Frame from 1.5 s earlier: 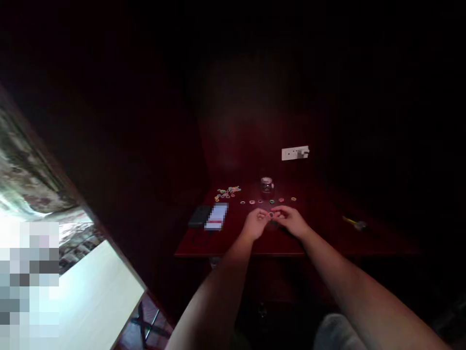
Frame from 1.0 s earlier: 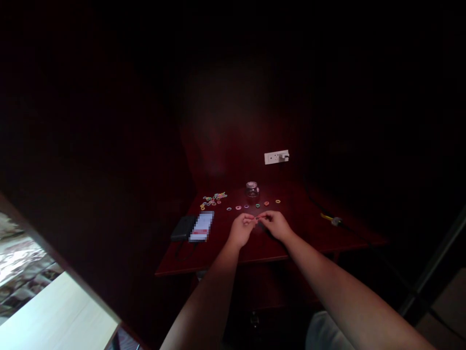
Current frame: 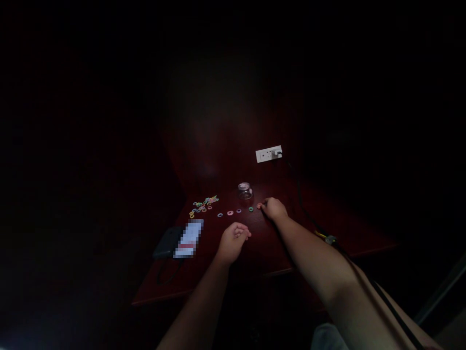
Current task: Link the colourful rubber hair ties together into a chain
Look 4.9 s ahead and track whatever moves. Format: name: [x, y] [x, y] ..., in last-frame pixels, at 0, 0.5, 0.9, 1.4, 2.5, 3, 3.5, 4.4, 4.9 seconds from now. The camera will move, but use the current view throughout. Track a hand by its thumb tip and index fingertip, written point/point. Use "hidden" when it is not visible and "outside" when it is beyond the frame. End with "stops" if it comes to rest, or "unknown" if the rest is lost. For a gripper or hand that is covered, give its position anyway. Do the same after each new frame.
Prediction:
yellow hair tie: [191, 215] [191, 215] [191, 215] [191, 215] [191, 215] [191, 216] [192, 217] [242, 226] [246, 230]
left hand: [248, 232]/[246, 230] [247, 234]/[248, 232] [247, 235]/[247, 232] [246, 235]/[248, 233] [242, 233]/[244, 234] [187, 213]/[189, 212] [191, 217]/[192, 219] [238, 224]/[239, 226] [244, 232]/[242, 233]
right hand: [259, 204]/[262, 204] [258, 210]/[255, 209] [258, 210]/[255, 208] [257, 208]/[258, 205] [255, 206]/[259, 207] [255, 207]/[257, 207] [262, 202]/[257, 198] [240, 227]/[235, 226] [244, 235]/[243, 232]

